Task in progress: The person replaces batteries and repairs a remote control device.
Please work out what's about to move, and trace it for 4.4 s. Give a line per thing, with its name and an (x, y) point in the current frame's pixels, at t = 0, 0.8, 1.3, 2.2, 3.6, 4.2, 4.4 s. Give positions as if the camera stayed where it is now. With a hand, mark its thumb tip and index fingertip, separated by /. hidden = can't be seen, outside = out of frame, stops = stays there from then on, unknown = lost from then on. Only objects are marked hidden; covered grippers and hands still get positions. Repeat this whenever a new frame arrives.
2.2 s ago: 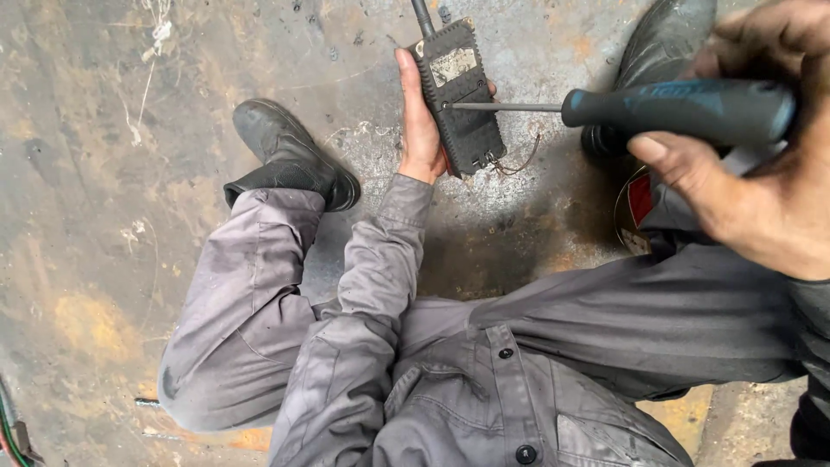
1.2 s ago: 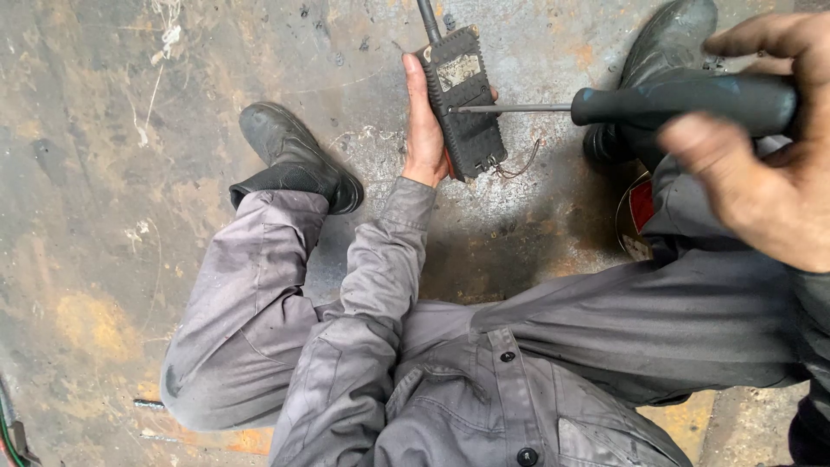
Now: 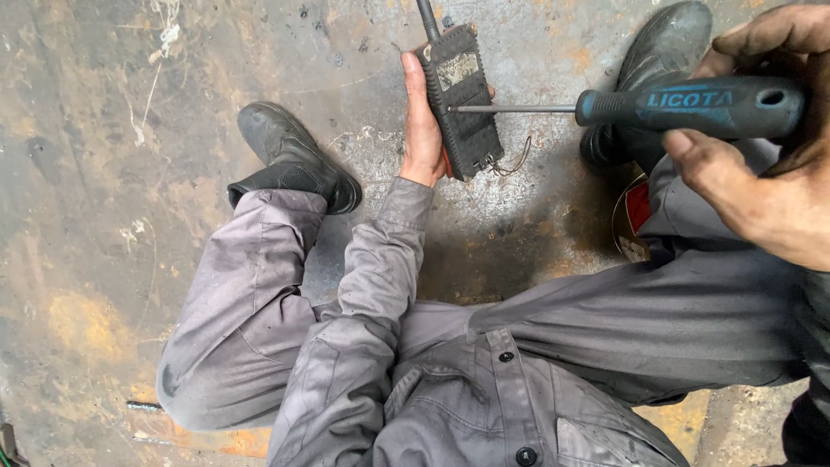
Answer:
left hand: (404, 66)/(470, 59) (406, 64)/(470, 52) (407, 65)/(464, 47) (397, 84)/(437, 38) (410, 55)/(469, 21) (360, 44)/(450, 44) (332, 39)/(426, 28)
right hand: (667, 117)/(739, 38) (690, 107)/(749, 36) (726, 105)/(752, 78) (634, 50)/(664, 41) (485, 136)/(483, 109) (520, 308)/(490, 200) outside/(534, 343)

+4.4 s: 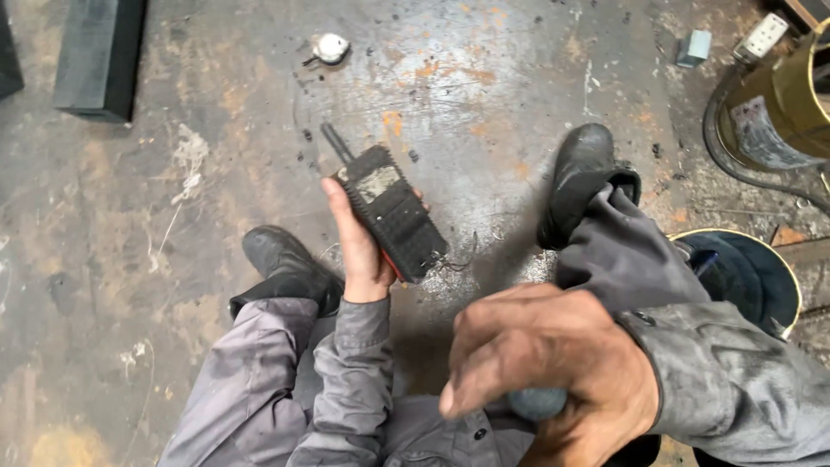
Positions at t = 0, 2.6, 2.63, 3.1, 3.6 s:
left hand: (321, 186)/(390, 171) (345, 204)/(398, 166) (346, 204)/(400, 167) (348, 206)/(403, 167) (347, 198)/(416, 177)

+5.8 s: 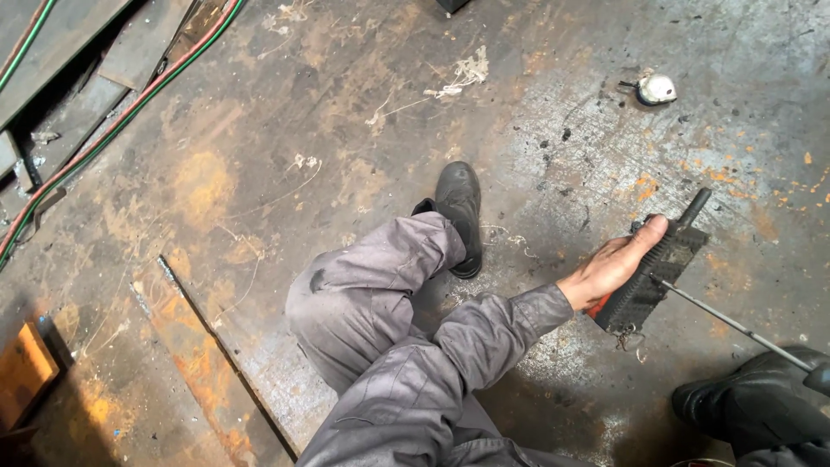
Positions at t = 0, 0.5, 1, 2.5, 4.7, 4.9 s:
left hand: (655, 225)/(665, 269) (644, 223)/(656, 266) (643, 215)/(674, 246) (638, 205)/(691, 251) (652, 216)/(683, 222) (652, 215)/(685, 224)

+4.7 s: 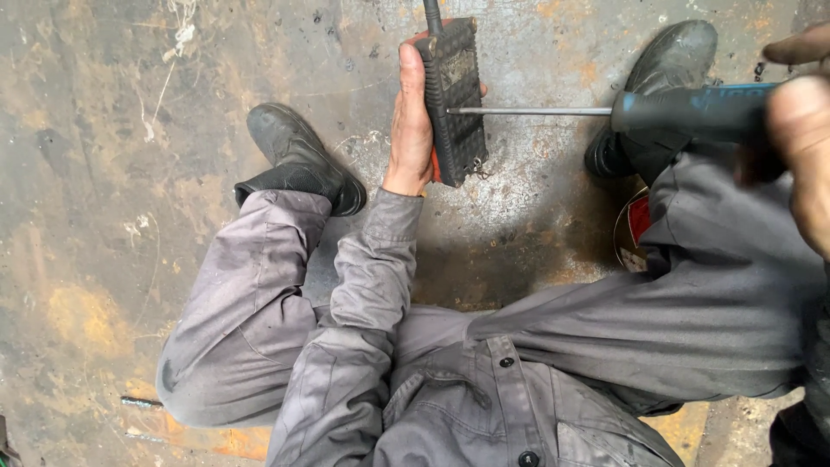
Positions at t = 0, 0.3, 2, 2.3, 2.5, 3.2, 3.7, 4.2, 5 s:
left hand: (401, 58)/(449, 32) (401, 57)/(451, 32) (375, 59)/(456, 45) (322, 63)/(417, 31) (317, 69)/(411, 31) (316, 81)/(408, 49) (326, 78)/(421, 50) (319, 71)/(421, 48) (322, 61)/(421, 64)

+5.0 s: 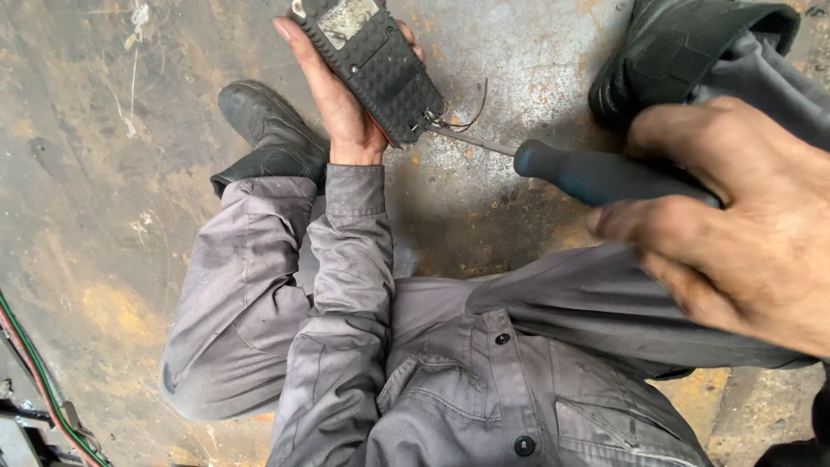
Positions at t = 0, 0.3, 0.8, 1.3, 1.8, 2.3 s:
right hand: (626, 242)/(612, 204) (622, 204)/(651, 114) (634, 246)/(594, 211) (613, 214)/(624, 146) (620, 221)/(604, 176) (623, 204)/(624, 168)

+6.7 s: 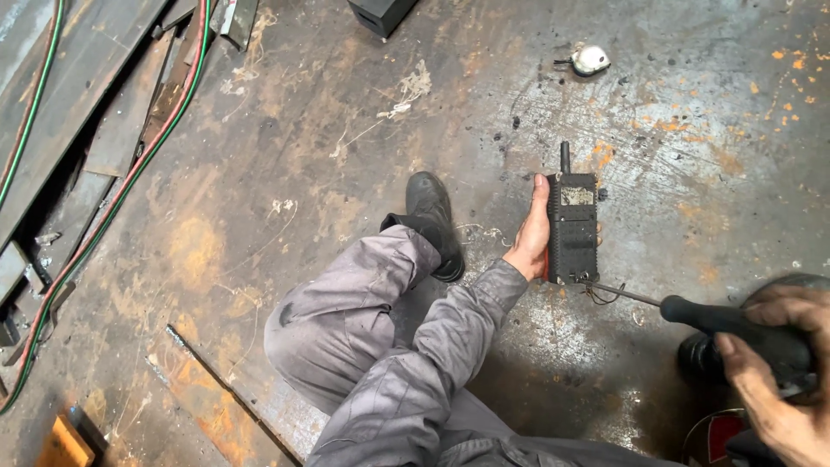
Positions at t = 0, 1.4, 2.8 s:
right hand: (727, 341)/(766, 328) (749, 354)/(764, 327) (795, 363)/outside

